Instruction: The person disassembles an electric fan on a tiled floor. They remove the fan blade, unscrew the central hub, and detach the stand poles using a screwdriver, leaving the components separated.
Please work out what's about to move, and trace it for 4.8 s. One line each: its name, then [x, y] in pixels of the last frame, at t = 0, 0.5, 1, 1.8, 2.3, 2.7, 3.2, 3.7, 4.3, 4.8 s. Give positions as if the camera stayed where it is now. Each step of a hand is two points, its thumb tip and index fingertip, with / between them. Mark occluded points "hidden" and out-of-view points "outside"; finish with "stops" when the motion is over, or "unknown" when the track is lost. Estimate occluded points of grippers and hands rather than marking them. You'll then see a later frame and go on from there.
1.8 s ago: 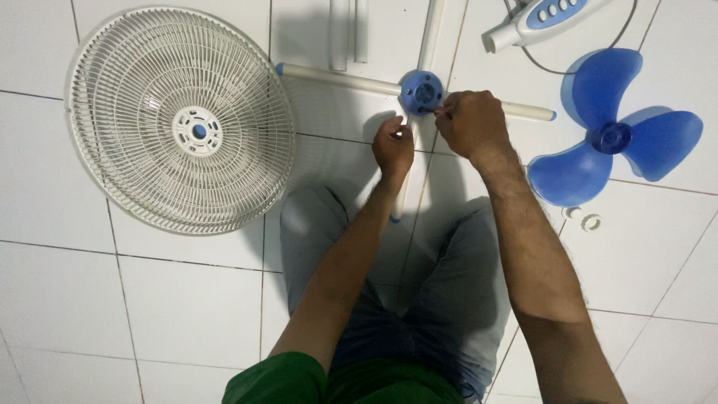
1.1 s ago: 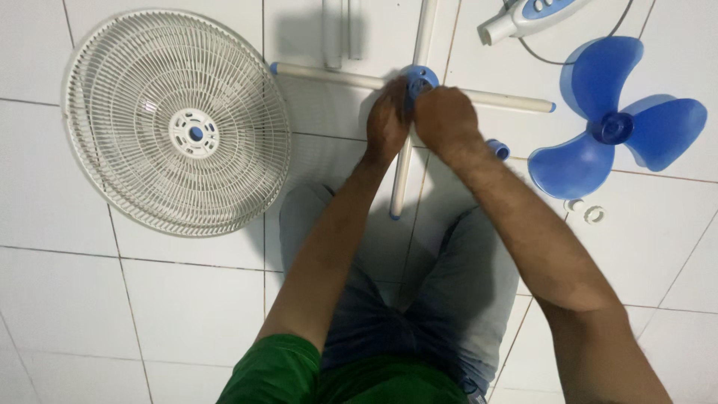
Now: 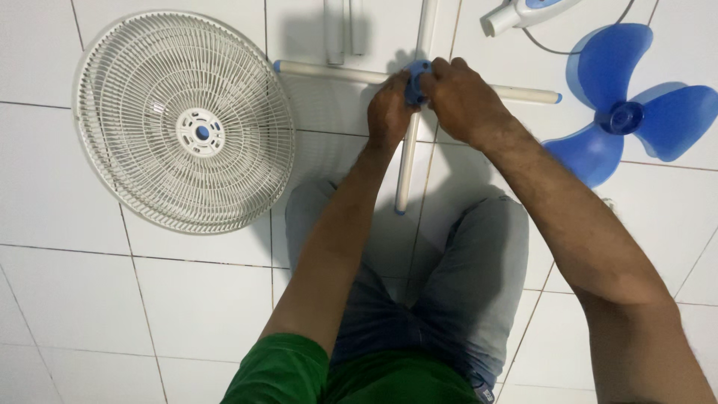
left hand: [414, 105]/[406, 70] [407, 90]/[406, 65] [420, 93]/[408, 66] [419, 105]/[406, 71] [426, 93]/[407, 69] [423, 98]/[408, 68] [427, 93]/[405, 70] [425, 98]/[405, 70] stops
right hand: [427, 103]/[428, 85] [430, 99]/[435, 82] [418, 100]/[435, 79] [432, 102]/[433, 81] [423, 99]/[441, 78] [420, 97]/[433, 81] [426, 90]/[443, 82] [428, 87]/[444, 86] [437, 99]/[430, 83] [426, 103]/[438, 84]

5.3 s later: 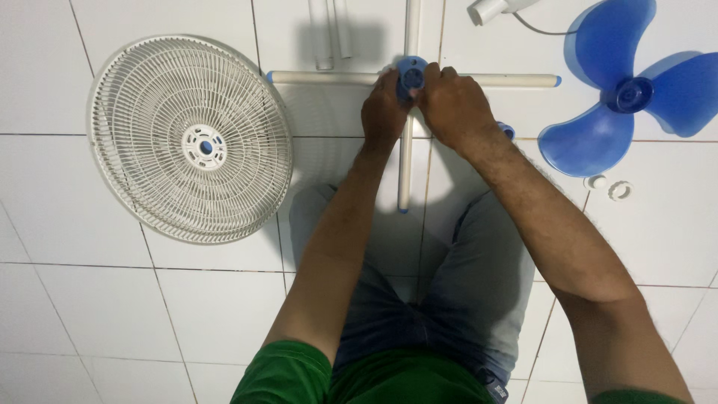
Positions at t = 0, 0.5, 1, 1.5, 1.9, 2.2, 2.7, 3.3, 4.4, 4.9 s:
screwdriver with red patterned handle: hidden [494, 80] [467, 77] [448, 79] [435, 81] stops
left hand: [418, 95]/[394, 71] [419, 105]/[398, 68] [426, 101]/[407, 60] [425, 101]/[408, 62] [427, 99]/[407, 62] [429, 98]/[407, 61] [430, 98]/[407, 60] [428, 100]/[408, 60] [427, 104]/[411, 66] [433, 98]/[418, 69]
right hand: [420, 98]/[434, 86] [505, 87]/[514, 73] [469, 82]/[477, 68] [454, 80]/[454, 73] [445, 83]/[448, 73] [438, 87]/[455, 72] [439, 82]/[458, 63] [446, 78]/[464, 59] [437, 86]/[441, 61] [429, 83]/[448, 61]

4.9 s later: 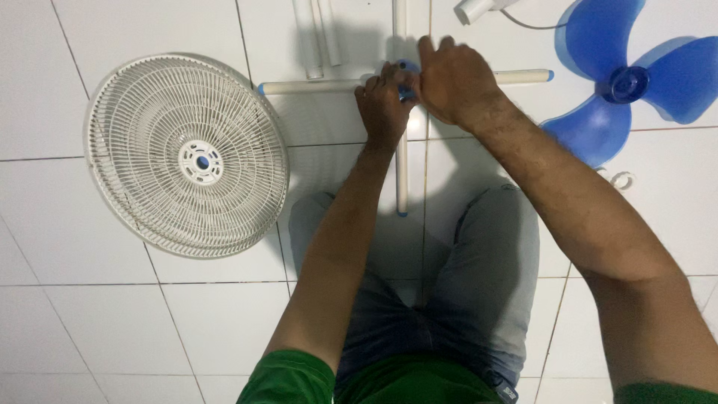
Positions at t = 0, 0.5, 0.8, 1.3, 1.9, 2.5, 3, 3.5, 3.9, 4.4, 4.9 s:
screwdriver with red patterned handle: [424, 79] [426, 77] [427, 76] [427, 75] [428, 76] [426, 77] [426, 73] [433, 45] [424, 49] [413, 56] [409, 54]
left hand: [424, 98]/[406, 70] [420, 103]/[399, 62] [419, 103]/[397, 62] [419, 103]/[398, 64] [420, 104]/[396, 63] [419, 103]/[398, 63] [419, 100]/[396, 61] [420, 99]/[391, 63] [419, 99]/[393, 65] [420, 99]/[393, 69] [419, 98]/[394, 70]
right hand: [417, 84]/[435, 60] [430, 81]/[438, 59] [436, 72]/[449, 50] [432, 75]/[434, 61] [433, 71]/[449, 56] [431, 74]/[448, 50] [432, 67]/[449, 52] [443, 44]/[448, 30] [432, 52]/[438, 39] [413, 58]/[433, 45] [419, 54]/[435, 34]

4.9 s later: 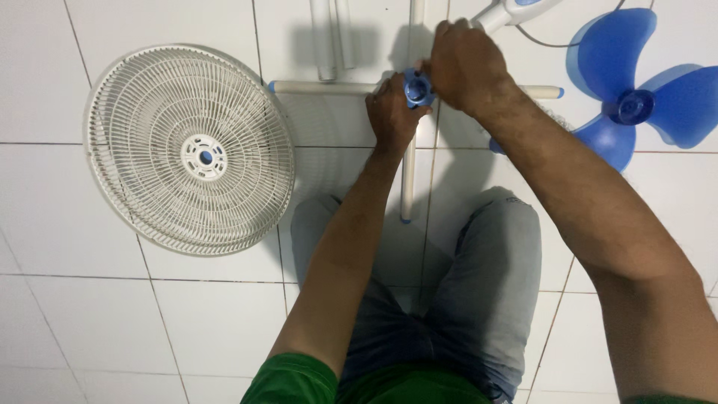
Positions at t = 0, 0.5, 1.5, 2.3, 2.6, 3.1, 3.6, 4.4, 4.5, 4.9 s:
screwdriver with red patterned handle: [425, 67] [424, 69] hidden [427, 70] [423, 74] [431, 66] [431, 62] [435, 62] [434, 59] [418, 85]
left hand: [430, 111]/[408, 82] [431, 112]/[407, 80] [430, 113]/[403, 78] stops
right hand: [435, 68]/[452, 51] [433, 72]/[444, 47] [428, 62]/[445, 36] [428, 63]/[447, 37] [426, 64]/[445, 36] [435, 58]/[458, 42] [430, 64]/[438, 34] [440, 65]/[439, 49] [444, 65]/[441, 44] [419, 85]/[430, 71]

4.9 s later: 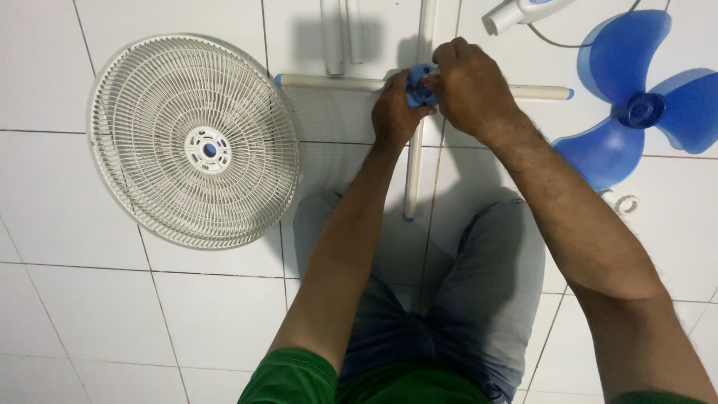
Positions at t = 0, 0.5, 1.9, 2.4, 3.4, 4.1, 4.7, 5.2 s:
left hand: [434, 112]/[408, 71] [437, 111]/[408, 72] [431, 97]/[425, 81] [433, 102]/[409, 71] [434, 104]/[416, 76] [436, 104]/[412, 76] [434, 102]/[418, 80] [438, 106]/[429, 91]
right hand: [430, 81]/[442, 67] [429, 79]/[442, 69] [424, 94]/[428, 83] [422, 93]/[433, 78] [421, 94]/[437, 72] [407, 90]/[410, 77] [404, 93]/[422, 80] [404, 94]/[430, 80]

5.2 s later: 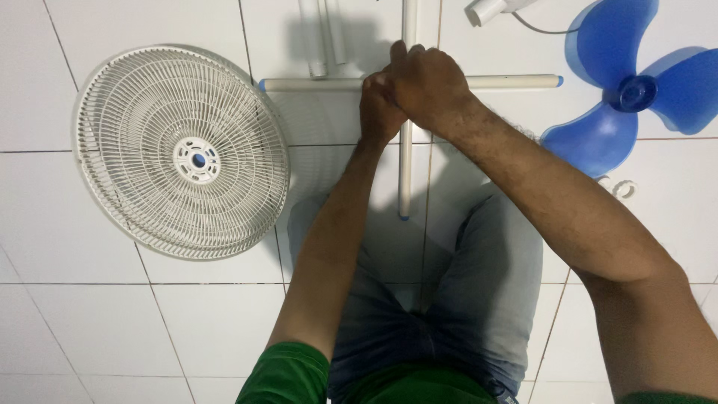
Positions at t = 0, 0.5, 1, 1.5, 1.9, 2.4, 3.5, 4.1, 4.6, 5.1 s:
blue round stand hub: hidden hidden hidden [404, 79] [407, 87] [408, 87] [421, 84] [457, 94] [474, 114] [499, 135]
screwdriver with red patterned handle: hidden hidden hidden hidden [458, 79] [487, 136] [481, 148] [474, 152] [495, 166] hidden
left hand: [422, 98]/[412, 84] [419, 98]/[400, 70] [412, 89]/[404, 73] [408, 92]/[400, 67] [418, 112]/[394, 64] [415, 113]/[395, 66] [431, 100]/[405, 57] [464, 123]/[442, 67] [482, 145]/[462, 84] [500, 170]/[478, 101]
right hand: [385, 89]/[409, 73] [399, 91]/[404, 79] [395, 100]/[403, 75] [413, 100]/[410, 82] [465, 91]/[472, 81] [496, 151]/[497, 147] [485, 166]/[494, 152] [488, 170]/[493, 165] [531, 126]/[502, 128] [540, 115]/[495, 110]

